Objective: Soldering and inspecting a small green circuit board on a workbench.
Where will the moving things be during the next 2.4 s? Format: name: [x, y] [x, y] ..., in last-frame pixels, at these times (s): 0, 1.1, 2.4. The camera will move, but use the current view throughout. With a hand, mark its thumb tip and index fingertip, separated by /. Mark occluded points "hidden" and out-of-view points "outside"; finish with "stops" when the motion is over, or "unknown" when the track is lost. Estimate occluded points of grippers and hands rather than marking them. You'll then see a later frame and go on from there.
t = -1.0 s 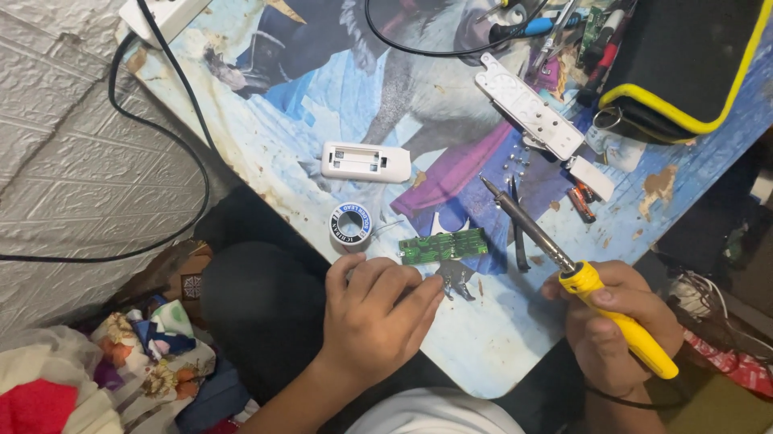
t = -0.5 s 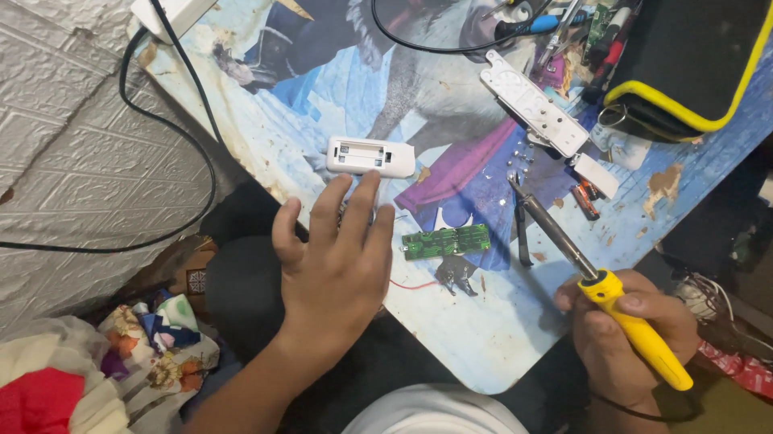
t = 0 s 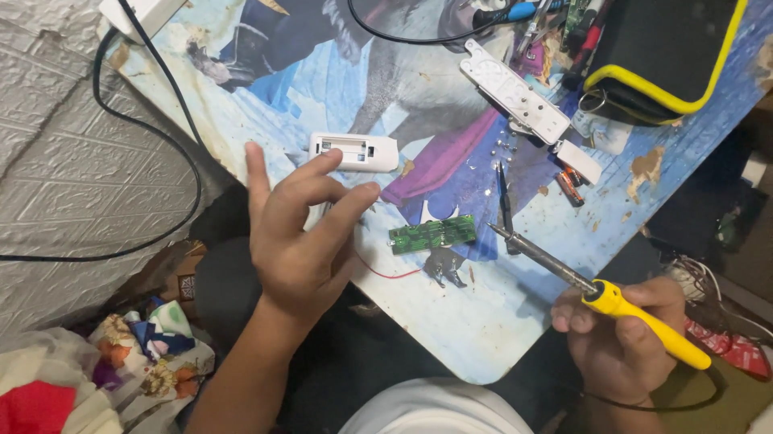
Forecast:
yellow-handled soldering iron: [603, 297] [557, 336] [554, 338]
left hand: [349, 206]/[372, 194] [424, 293]/[416, 295] [431, 284]/[417, 271]
right hand: [628, 321]/[629, 298] [583, 358]/[573, 340] [579, 360]/[571, 342]

